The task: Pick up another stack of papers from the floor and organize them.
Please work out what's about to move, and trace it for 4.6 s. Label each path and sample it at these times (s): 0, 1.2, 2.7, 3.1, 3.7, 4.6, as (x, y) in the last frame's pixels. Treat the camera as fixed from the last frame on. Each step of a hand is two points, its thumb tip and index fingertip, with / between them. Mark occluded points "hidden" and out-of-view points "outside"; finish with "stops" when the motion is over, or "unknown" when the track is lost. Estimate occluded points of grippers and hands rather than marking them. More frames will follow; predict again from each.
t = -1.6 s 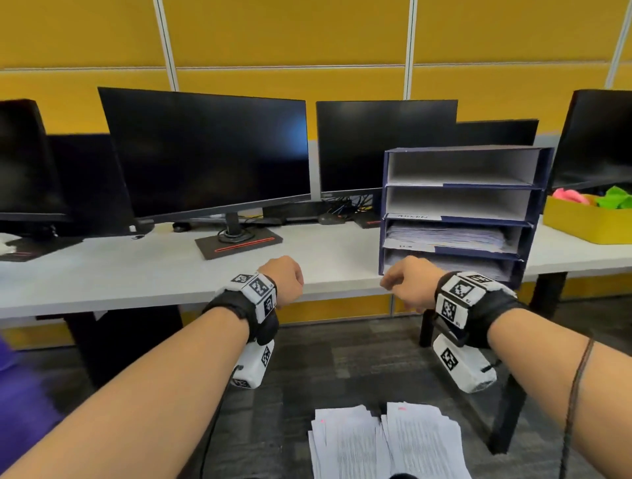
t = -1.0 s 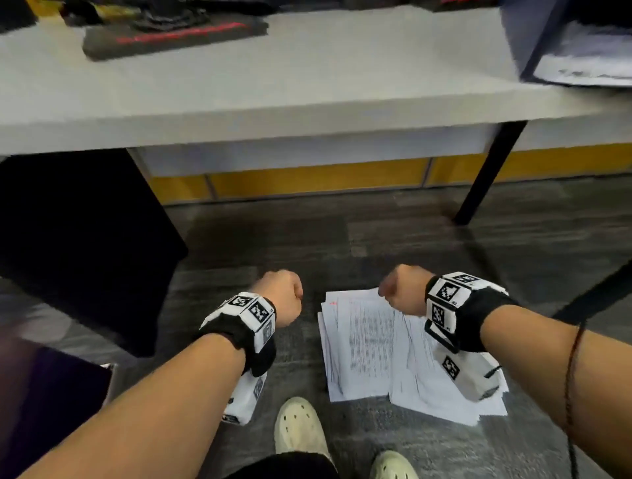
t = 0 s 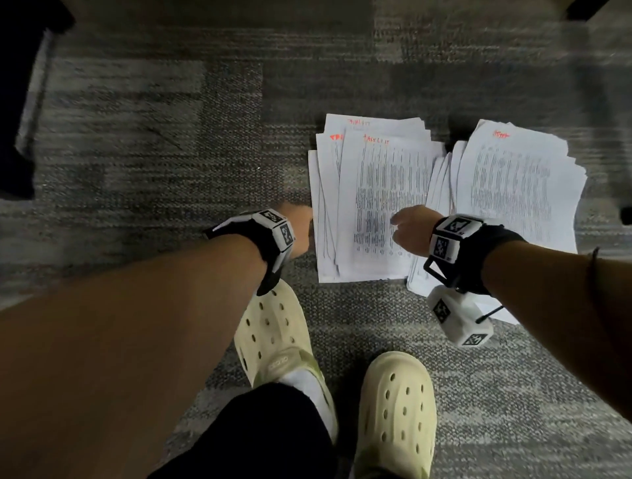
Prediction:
stack of printed papers marked Task List: (375, 200) (380, 196) (435, 83) hidden hidden hidden
left hand: (303, 229)/(302, 222) (346, 227)/(329, 214) (119, 85)/outside unknown
right hand: (397, 232)/(395, 224) (383, 243)/(367, 233) outside/(610, 65) unknown

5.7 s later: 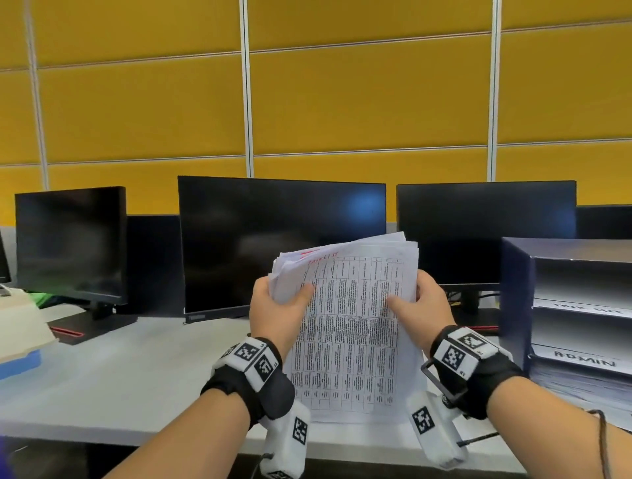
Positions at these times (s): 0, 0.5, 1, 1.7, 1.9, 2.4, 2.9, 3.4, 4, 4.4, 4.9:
left hand: (311, 283)/(289, 278) (307, 284)/(292, 281) (311, 277)/(277, 251) (299, 287)/(293, 288) (295, 285)/(286, 288) (303, 315)/(298, 321) (288, 280)/(264, 265) (285, 291)/(281, 290) (293, 300)/(296, 297) (286, 301)/(295, 297) (285, 312)/(291, 307)
right hand: (387, 297)/(394, 273) (394, 307)/(393, 277) (395, 311)/(399, 283) (381, 318)/(388, 290) (381, 318)/(388, 294) (373, 331)/(382, 308) (379, 331)/(384, 308) (381, 333)/(384, 312) (383, 334)/(377, 310) (384, 336)/(376, 308) (384, 329)/(385, 309)

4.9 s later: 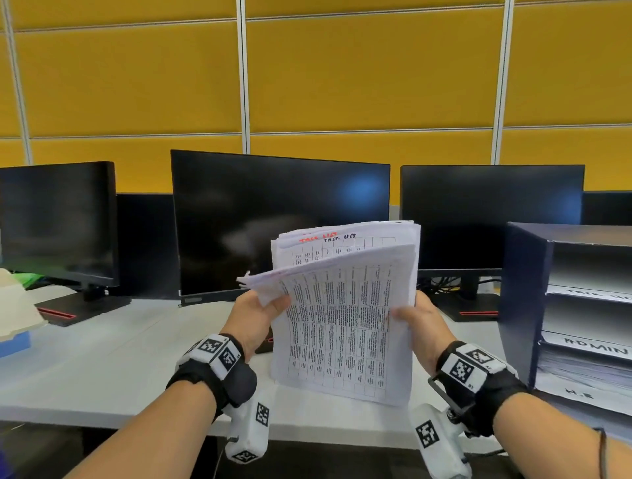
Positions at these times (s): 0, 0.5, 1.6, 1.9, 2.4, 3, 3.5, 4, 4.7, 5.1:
stack of printed papers marked Task List: (344, 314) (329, 306) (351, 310) (354, 310) (359, 315) (359, 317) (359, 319) (378, 322) (397, 329) (384, 300)
left hand: (286, 296)/(292, 290) (227, 280)/(221, 274) (245, 269)/(239, 260) (255, 260)/(251, 256) (271, 261)/(270, 258) (309, 267)/(314, 269) (318, 284)/(313, 271) (336, 335)/(308, 310) (308, 366)/(305, 361) (317, 300)/(313, 296)
right hand: (389, 314)/(389, 293) (423, 302)/(418, 289) (424, 300)/(422, 285) (421, 303)/(418, 285) (416, 302)/(411, 287) (413, 301)/(410, 294) (409, 303)/(407, 283) (418, 300)/(426, 289) (444, 312)/(449, 302) (429, 300)/(433, 292)

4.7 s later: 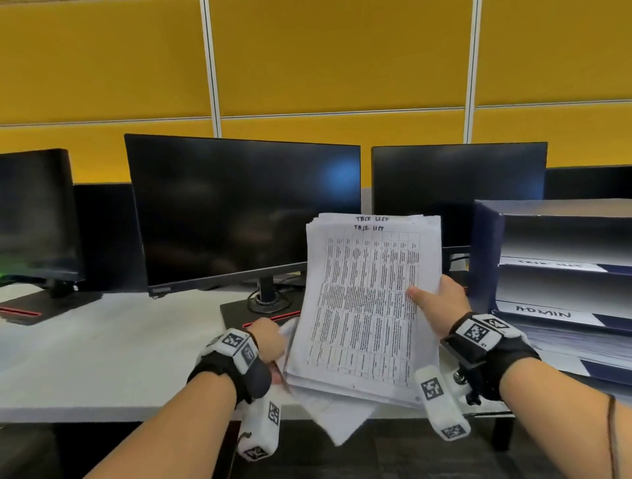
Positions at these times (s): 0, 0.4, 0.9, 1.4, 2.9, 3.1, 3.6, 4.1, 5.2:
stack of printed papers marked Task List: (365, 308) (352, 281) (358, 283) (340, 279) (326, 294) (324, 293) (323, 295) stops
left hand: (280, 348)/(278, 345) (285, 284)/(282, 280) (275, 318)/(277, 292) (292, 234)/(295, 237) (281, 246)/(257, 238) (280, 255)/(258, 244) (259, 223)/(242, 210) (265, 235)/(258, 218) (259, 243)/(264, 237)
right hand: (409, 289)/(415, 279) (394, 278)/(399, 271) (404, 267)/(403, 256) (381, 267)/(394, 251) (357, 273)/(372, 227) (359, 282)/(374, 239) (363, 284)/(371, 255) stops

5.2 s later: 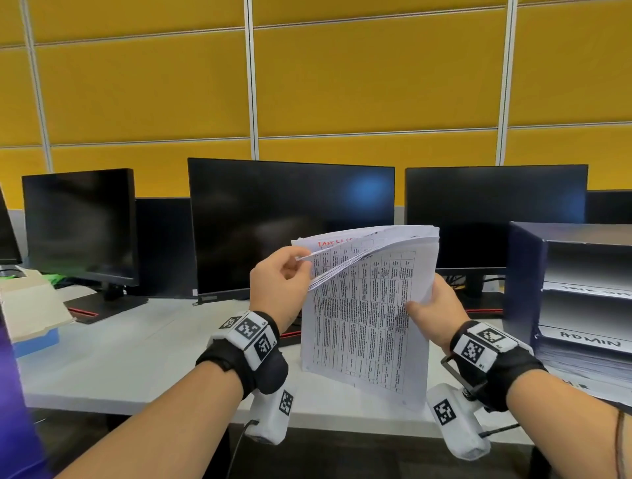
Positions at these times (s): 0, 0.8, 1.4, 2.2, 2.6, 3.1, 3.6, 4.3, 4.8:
stack of printed papers marked Task List: (366, 314) (365, 313) (371, 317) (368, 316) (376, 324) (402, 324) (389, 326) (375, 324) (374, 305)
left hand: (308, 260)/(313, 254) (285, 245)/(288, 251) (318, 265)/(315, 264) (294, 254)/(299, 253) (266, 255)/(273, 266) (202, 250)/(211, 269) (251, 250)/(260, 255) (331, 275)/(327, 269) (333, 261)/(312, 252)
right hand: (403, 302)/(405, 277) (402, 303)/(397, 283) (408, 305)/(406, 284) (409, 309)/(407, 284) (419, 311)/(418, 285) (446, 306)/(445, 285) (433, 312)/(431, 283) (419, 312)/(416, 288) (410, 295)/(421, 264)

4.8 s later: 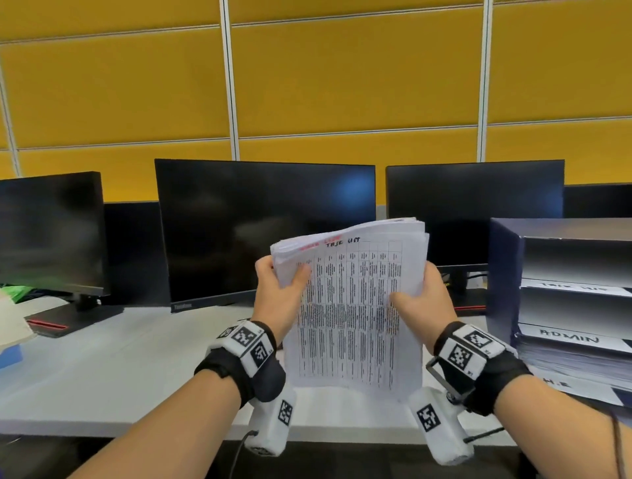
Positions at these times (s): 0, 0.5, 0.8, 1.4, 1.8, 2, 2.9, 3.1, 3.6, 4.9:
stack of printed papers marked Task List: (353, 308) (349, 295) (351, 307) (349, 310) (349, 313) (349, 314) (350, 317) stops
left hand: (308, 264)/(287, 256) (297, 249)/(289, 246) (308, 286)/(289, 278) (294, 258)/(278, 241) (282, 256)/(284, 255) (270, 255)/(275, 258) (282, 264)/(282, 257) (277, 267)/(279, 260) (277, 258)/(274, 257) (287, 272)/(293, 260)
right hand: (389, 296)/(400, 265) (390, 282)/(394, 253) (384, 305)/(394, 278) (389, 309)/(395, 280) (389, 310)/(395, 281) (387, 311)/(391, 282) stops

